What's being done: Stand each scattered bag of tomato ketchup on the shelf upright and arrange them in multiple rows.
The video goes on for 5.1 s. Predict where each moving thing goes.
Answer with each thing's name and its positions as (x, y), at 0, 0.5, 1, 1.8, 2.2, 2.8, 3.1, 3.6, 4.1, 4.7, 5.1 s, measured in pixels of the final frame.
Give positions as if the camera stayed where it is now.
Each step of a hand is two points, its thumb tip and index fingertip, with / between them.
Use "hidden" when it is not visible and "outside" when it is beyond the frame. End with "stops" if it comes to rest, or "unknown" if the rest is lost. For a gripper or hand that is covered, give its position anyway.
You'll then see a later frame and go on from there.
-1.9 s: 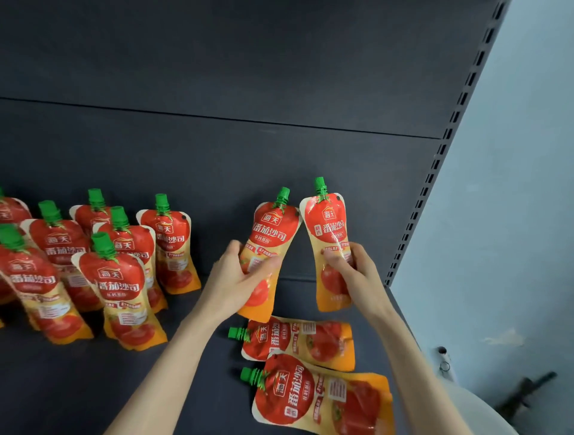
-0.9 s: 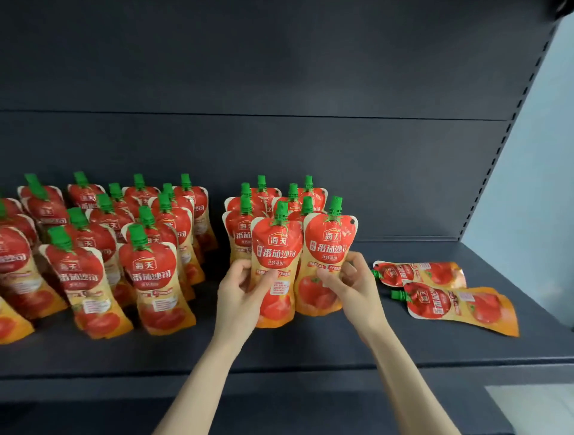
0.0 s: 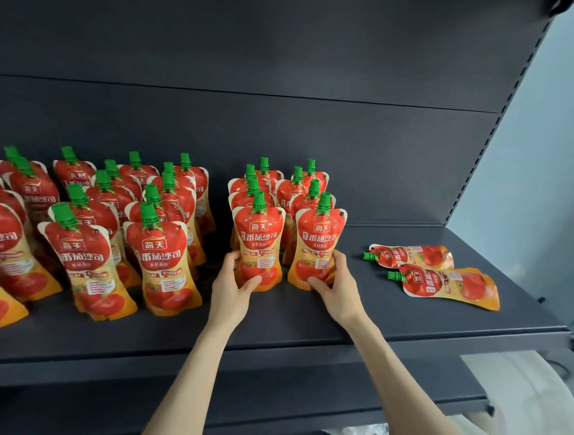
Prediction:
red ketchup pouch with green cap: (316, 247) (318, 246) (331, 230) stops
red ketchup pouch with green cap: (447, 285) (447, 285) (447, 285) (434, 288) (428, 285) (434, 287) (453, 283) (413, 278) (272, 275) (251, 274) (249, 269)
red ketchup pouch with green cap: (411, 257) (411, 257) (411, 257) (411, 257) (413, 258) (432, 261) (457, 262) (430, 262) (320, 267) (310, 269) (308, 266)
left hand: (261, 273)/(245, 250) (256, 275)/(240, 251) (287, 293)/(276, 276) (421, 280)/(388, 263) (424, 272)/(373, 260) (431, 272)/(385, 260) (445, 257)/(429, 250) (402, 251)/(386, 236) (267, 251)/(266, 239) (264, 294)/(243, 267) (260, 287)/(235, 261)
right hand: (309, 275)/(323, 250) (311, 276)/(328, 248) (350, 284)/(356, 266) (447, 269)/(443, 265) (423, 259)/(424, 244) (439, 264)/(440, 261) (468, 268)/(470, 271) (436, 274)/(432, 268) (323, 278)/(325, 273) (306, 294)/(317, 273) (303, 289)/(315, 269)

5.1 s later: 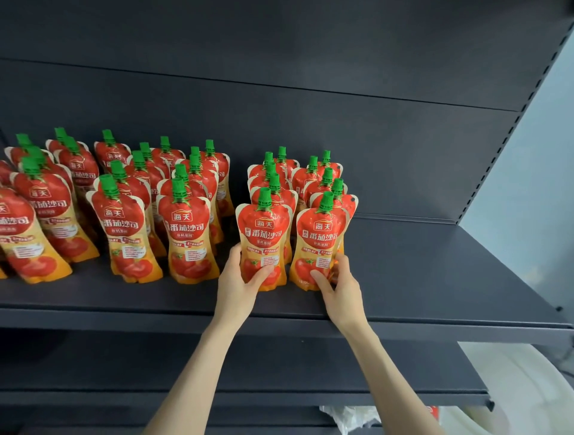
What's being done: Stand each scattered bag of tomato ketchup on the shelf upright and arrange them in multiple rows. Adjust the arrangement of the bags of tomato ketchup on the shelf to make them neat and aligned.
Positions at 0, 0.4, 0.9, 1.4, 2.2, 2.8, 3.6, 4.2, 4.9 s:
red ketchup pouch with green cap: hidden hidden (54, 147) (54, 147) (54, 147) (51, 145) (45, 140) (34, 142) (28, 140)
left hand: (272, 263)/(251, 238) (272, 268)/(240, 244) (236, 312)/(233, 294) outside outside (58, 128)/(75, 133) (54, 131)/(63, 132) (42, 129)/(55, 130) (38, 129)/(50, 130)
right hand: (312, 268)/(324, 251) (313, 275)/(330, 256) (299, 296)/(296, 288) (79, 218)/(82, 207) (41, 110)/(56, 110) (97, 138)/(105, 136) (92, 135)/(98, 136) (104, 135)/(106, 137) (101, 136)/(104, 138)

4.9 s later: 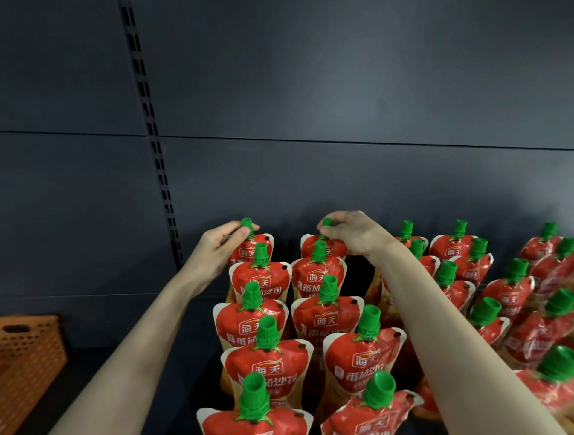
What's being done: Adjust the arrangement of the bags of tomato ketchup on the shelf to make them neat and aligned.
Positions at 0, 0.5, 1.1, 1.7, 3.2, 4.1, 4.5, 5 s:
red ketchup pouch with green cap: (318, 274) (318, 274) (319, 276) (331, 271) (328, 272) stops
red ketchup pouch with green cap: (326, 317) (326, 317) (326, 317) (326, 317) (326, 317) (325, 316) (336, 300) (341, 302)
left hand: (247, 227)/(260, 226) (246, 228)/(256, 222) (266, 256)/(279, 248) (253, 251)/(267, 245) (252, 249)/(267, 243) (257, 300)/(271, 284) (255, 288)/(268, 271) (249, 284)/(266, 269)
right hand: (318, 226)/(314, 226) (318, 224)/(318, 223) (314, 243)/(310, 244) (331, 247)/(323, 247) (325, 249)/(318, 243) (325, 280)/(316, 279) (337, 266)/(325, 267) (340, 265)/(328, 265)

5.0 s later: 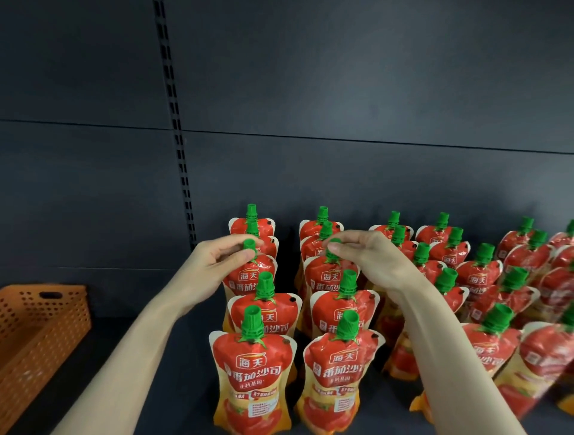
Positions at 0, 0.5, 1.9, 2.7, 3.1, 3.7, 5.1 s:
red ketchup pouch with green cap: (265, 313) (265, 313) (271, 309) (244, 305) (243, 305) (246, 300) (246, 300)
red ketchup pouch with green cap: (344, 309) (344, 309) (339, 303) (336, 302) (336, 302) (336, 292) (336, 292)
red ketchup pouch with green cap: (253, 380) (253, 380) (253, 380) (253, 380) (253, 380) (253, 380) (239, 362)
left hand: (252, 251)/(267, 239) (252, 251)/(264, 239) (263, 287)/(277, 274) (241, 279)/(256, 263) (240, 280)/(255, 263) (239, 350)/(228, 297) (258, 412)/(221, 367)
right hand: (329, 241)/(319, 241) (327, 241)/(318, 240) (342, 278)/(331, 270) (342, 274)/(330, 266) (342, 273)/(328, 264) (371, 319)/(362, 291) (325, 415)/(340, 369)

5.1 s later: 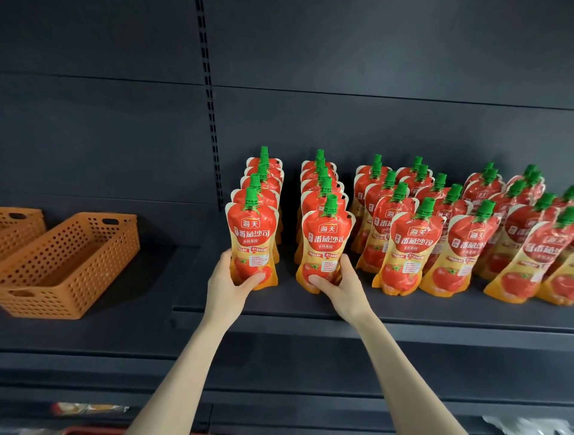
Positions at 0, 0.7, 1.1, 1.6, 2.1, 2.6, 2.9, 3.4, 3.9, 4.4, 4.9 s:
red ketchup pouch with green cap: (323, 248) (324, 247) (324, 247) (323, 247) (324, 248) (336, 250) stops
red ketchup pouch with green cap: (411, 173) (411, 173) (411, 173) (411, 173) (411, 173) (411, 173) (411, 173) (411, 173) (411, 173) (417, 172) (425, 172)
left hand: (265, 270)/(241, 246) (266, 272)/(240, 247) (266, 271)/(239, 247) (266, 271)/(238, 246) (268, 278)/(233, 249) (340, 294)/(333, 273) (438, 264)/(433, 249) (414, 143)/(407, 138) (396, 150)/(380, 146) (383, 159)/(380, 159) (381, 159)/(377, 158)
right hand: (309, 274)/(323, 254) (311, 274)/(329, 255) (312, 274)/(329, 256) (312, 274)/(330, 254) (319, 278)/(340, 255) (420, 277)/(417, 262) (496, 262)/(486, 250) (462, 154)/(456, 153) (419, 150)/(420, 145) (412, 162)/(409, 163) (416, 163)/(413, 163)

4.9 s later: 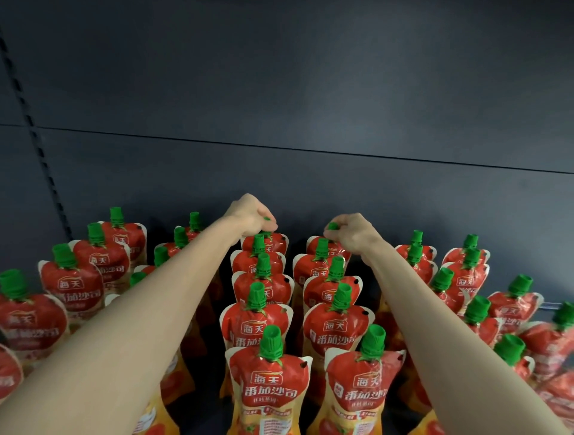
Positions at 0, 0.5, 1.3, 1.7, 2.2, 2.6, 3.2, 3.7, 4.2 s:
red ketchup pouch with green cap: (257, 261) (257, 261) (257, 261) (257, 260) (270, 261) stops
red ketchup pouch with green cap: (314, 266) (314, 266) (314, 266) (315, 266) (332, 262) stops
left hand: (277, 225)/(276, 222) (281, 226)/(281, 222) (285, 205)/(274, 205) (277, 238)/(266, 233) (283, 241)/(274, 231) (285, 241)/(275, 230) (280, 240)/(272, 229) (278, 226)/(272, 219) (278, 270)/(275, 263)
right hand: (325, 230)/(324, 229) (328, 229)/(327, 228) (330, 211)/(334, 204) (317, 246)/(320, 240) (331, 241)/(332, 235) (333, 240)/(334, 233) (333, 240)/(334, 234) (344, 240)/(344, 238) (329, 268)/(333, 257)

